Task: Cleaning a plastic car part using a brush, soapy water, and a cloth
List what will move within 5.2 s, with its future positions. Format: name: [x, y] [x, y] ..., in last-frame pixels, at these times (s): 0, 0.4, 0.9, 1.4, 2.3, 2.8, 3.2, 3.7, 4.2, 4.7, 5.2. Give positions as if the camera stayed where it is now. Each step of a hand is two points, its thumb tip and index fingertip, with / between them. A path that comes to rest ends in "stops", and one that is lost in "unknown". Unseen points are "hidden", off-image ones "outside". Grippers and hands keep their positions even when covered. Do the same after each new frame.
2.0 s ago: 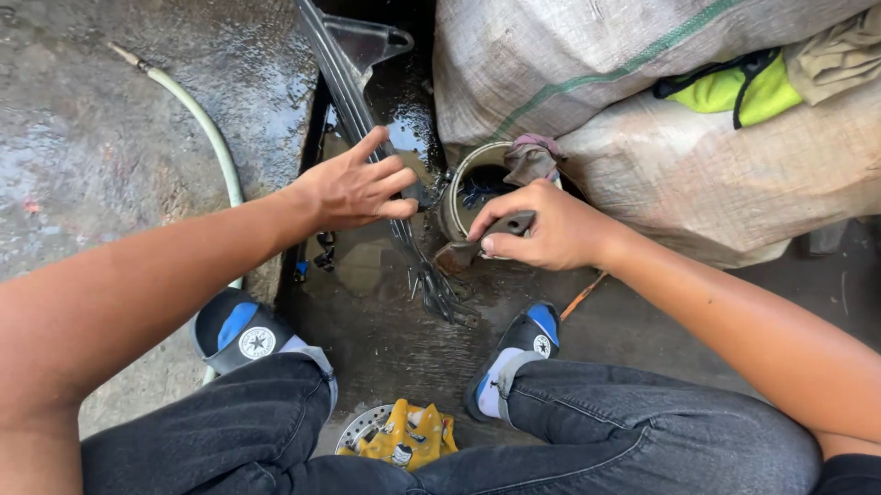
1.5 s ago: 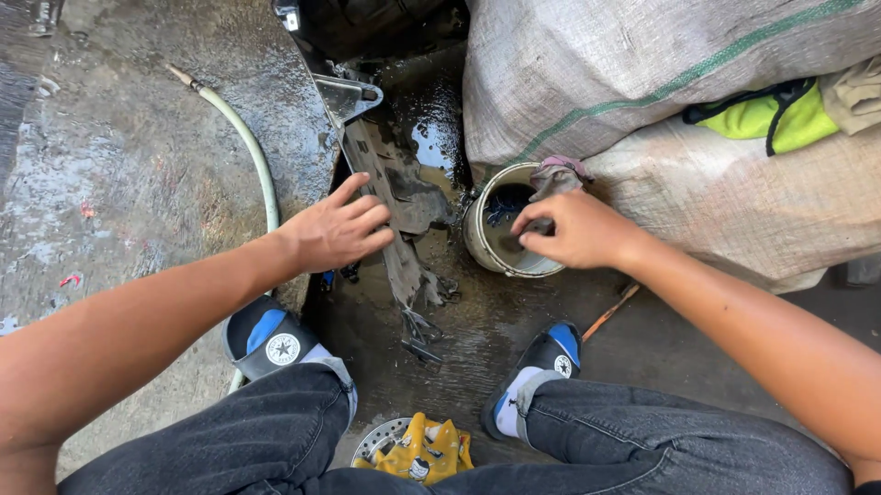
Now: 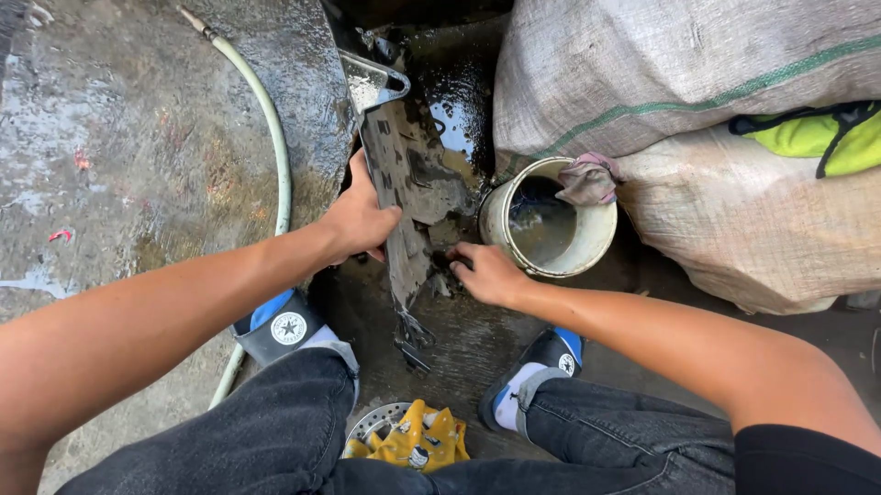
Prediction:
black plastic vehicle panel: [385, 154] [385, 156] [384, 157] [388, 158] [391, 77] [445, 56] [496, 50] outside outside [289, 112] [299, 167]
black-handled paintbrush: [446, 258] [453, 264] [461, 268] [458, 269] outside outside [743, 18] [813, 123] [610, 193] [600, 183] [577, 209]
left hand: [393, 206]/[370, 150] [394, 204]/[368, 147] [394, 206]/[371, 145] [400, 209]/[373, 149] outside outside outside/[390, 4] outside outside outside [407, 83]/[387, 62]
right hand: [451, 267]/[450, 260] [469, 267]/[461, 270] [470, 275]/[466, 277] [465, 270]/[470, 269] outside outside outside outside [583, 110]/[558, 113] [612, 150]/[575, 137] [578, 213]/[572, 214]

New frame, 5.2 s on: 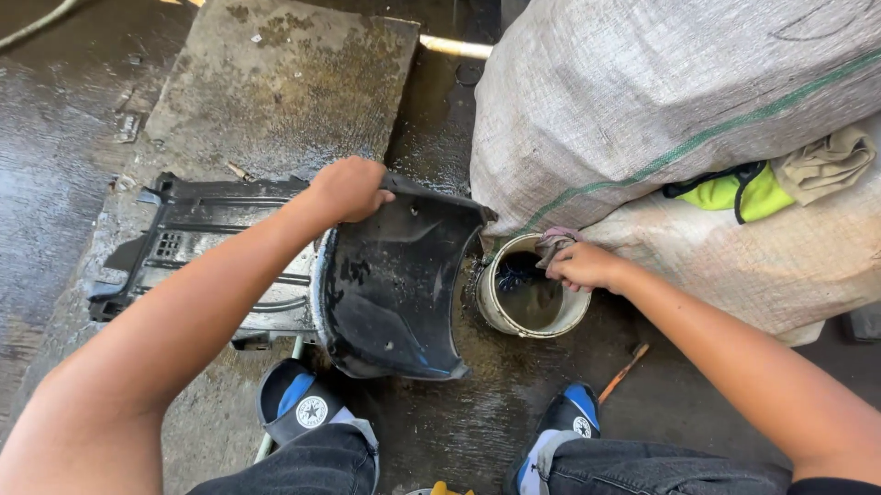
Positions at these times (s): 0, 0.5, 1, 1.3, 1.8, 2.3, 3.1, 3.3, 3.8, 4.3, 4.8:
black-handled paintbrush: [553, 272] [532, 287] [537, 247] [431, 195] [431, 233] [396, 235] [385, 246] [374, 260] [367, 268] [363, 269] [380, 264]
left hand: [387, 196]/[372, 184] [382, 211]/[381, 167] [359, 220]/[354, 199] [364, 206]/[360, 201] [374, 193]/[374, 194] [359, 176]/[364, 178] [365, 201]/[366, 189] [365, 201]/[366, 190] [353, 211]/[336, 192] [323, 233]/[319, 232] [318, 233]/[316, 231]
right hand: [554, 275]/[551, 277] [532, 291]/[532, 285] [545, 252]/[540, 245] [450, 186]/[448, 180] [425, 239]/[430, 236] [394, 239]/[404, 242] [392, 251]/[401, 255] [383, 261]/[393, 265] [371, 271]/[382, 276] [366, 273]/[374, 275] [382, 272]/[390, 275]

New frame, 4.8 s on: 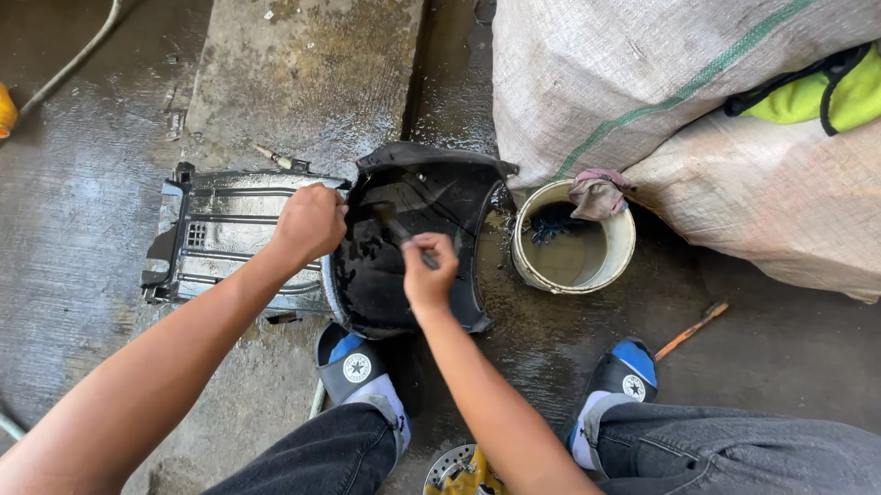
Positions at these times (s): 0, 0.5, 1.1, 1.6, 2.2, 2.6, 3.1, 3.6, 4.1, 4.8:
black-handled paintbrush: [403, 237] [429, 215] [393, 227] [423, 208] [411, 192] [420, 194] [435, 196] [426, 209] [443, 212] [582, 192]
left hand: [341, 211]/[341, 209] [340, 212]/[339, 211] [338, 213]/[339, 214] [338, 213]/[341, 212] [338, 213]/[342, 214] [339, 213]/[343, 213] [336, 213]/[340, 214] [339, 213]/[341, 215] [342, 212]/[345, 214] [355, 207]/[359, 208]
right hand: [406, 244]/[415, 247] [432, 231]/[437, 231] [399, 232]/[406, 238] [428, 217]/[432, 223] [422, 203]/[429, 209] [429, 199]/[436, 206] [444, 204]/[450, 207] [436, 213]/[441, 218] [454, 220]/[454, 220] [562, 201]/[562, 198]

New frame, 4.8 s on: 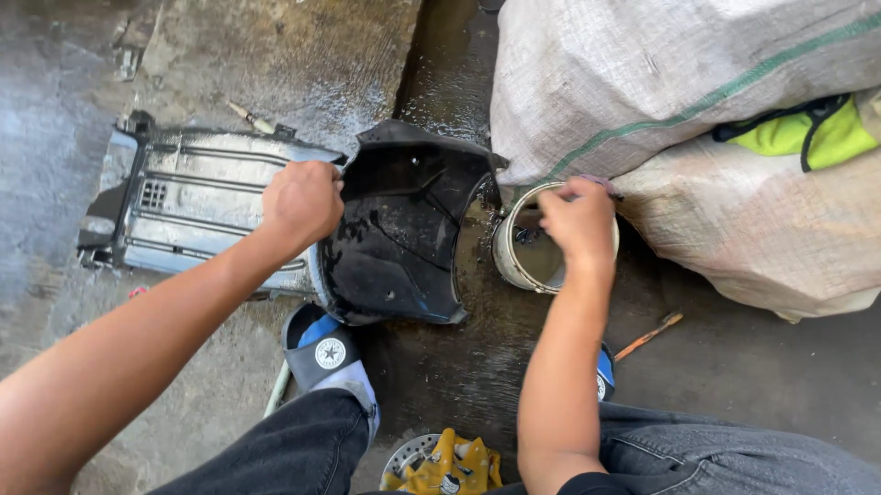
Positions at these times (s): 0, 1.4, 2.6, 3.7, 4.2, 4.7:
black-handled paintbrush: [567, 197] [388, 236] [390, 231] [399, 266] [363, 285] [368, 275]
right hand: [548, 203]/[547, 201] [396, 239]/[397, 235] [385, 241]/[388, 242] [393, 275]/[395, 272] [356, 297]/[358, 297] [364, 287]/[365, 286]

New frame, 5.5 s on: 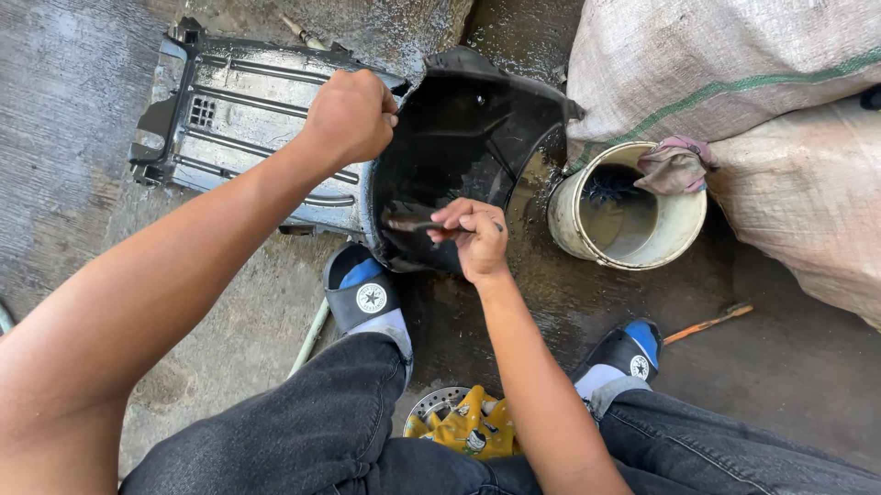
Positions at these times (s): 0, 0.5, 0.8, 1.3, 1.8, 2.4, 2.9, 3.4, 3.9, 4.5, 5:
black-handled paintbrush: [429, 226] [437, 230] [457, 246] [440, 219] [445, 214] [453, 213] [430, 208] [477, 232] [481, 231] [495, 240] [467, 237]
right hand: [467, 224]/[450, 224] [472, 222]/[456, 228] [482, 227]/[465, 236] [472, 211]/[456, 217] [472, 207]/[454, 208] [478, 203]/[460, 207] [466, 205]/[451, 207] [496, 215]/[481, 222] [484, 224]/[489, 232] [495, 224]/[498, 233] [473, 223]/[464, 233]

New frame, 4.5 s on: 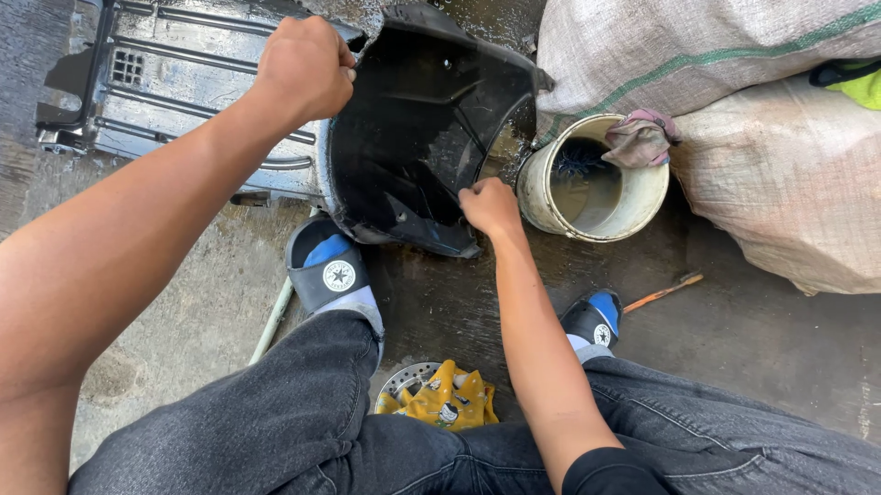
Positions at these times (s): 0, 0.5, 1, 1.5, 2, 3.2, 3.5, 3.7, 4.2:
black-handled paintbrush: [465, 213] [439, 209] [426, 198] [425, 212] [425, 218] [471, 225] [471, 215] [473, 213] [581, 138]
right hand: [466, 197]/[468, 206] [445, 195]/[435, 205] [442, 187]/[434, 196] [450, 196]/[441, 203] [457, 199]/[449, 205] [475, 210]/[472, 228] [479, 199]/[477, 213] [478, 197]/[477, 212] [586, 130]/[588, 150]

